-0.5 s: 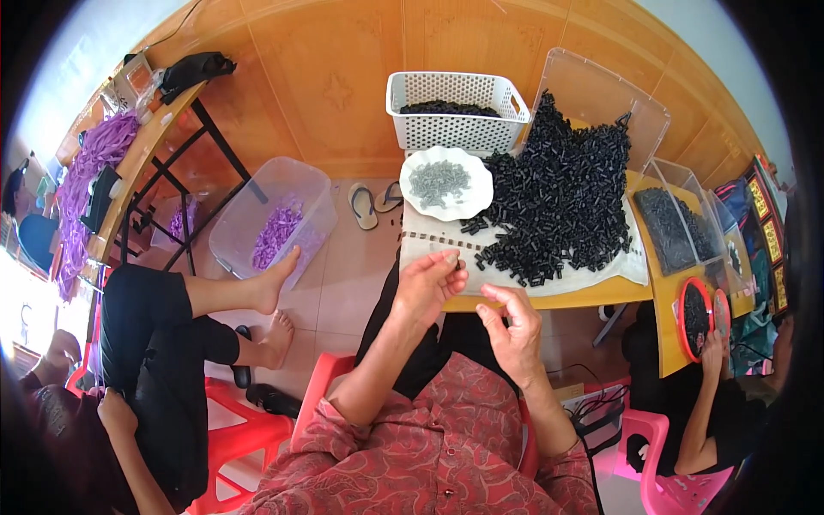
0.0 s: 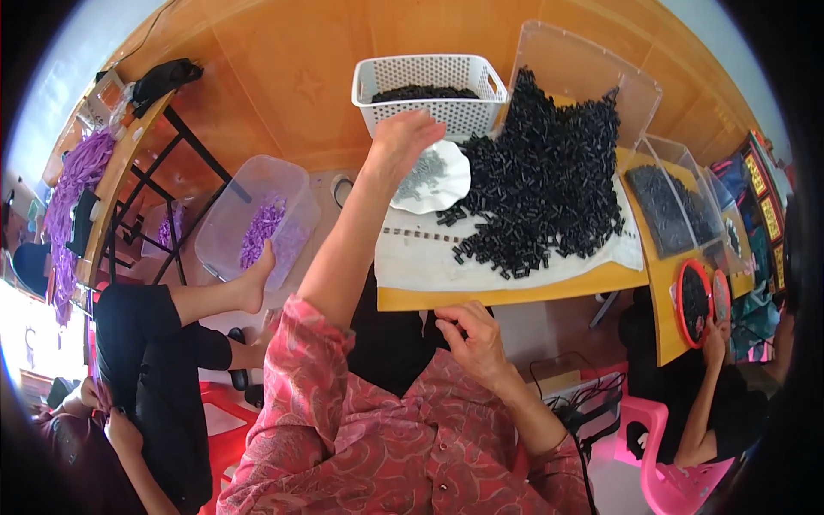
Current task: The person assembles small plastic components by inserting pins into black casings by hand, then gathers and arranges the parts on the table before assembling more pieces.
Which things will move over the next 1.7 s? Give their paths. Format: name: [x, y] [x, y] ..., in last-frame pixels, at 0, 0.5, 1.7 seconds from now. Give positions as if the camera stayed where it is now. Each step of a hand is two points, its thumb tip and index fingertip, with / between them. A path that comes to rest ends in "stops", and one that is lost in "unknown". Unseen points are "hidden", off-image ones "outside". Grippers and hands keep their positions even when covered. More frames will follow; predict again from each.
left hand: [423, 110]/[426, 111] [442, 261]/[443, 256] [459, 270]/[451, 257]
right hand: [444, 322]/[444, 315] [494, 291]/[495, 289] [501, 267]/[505, 267]

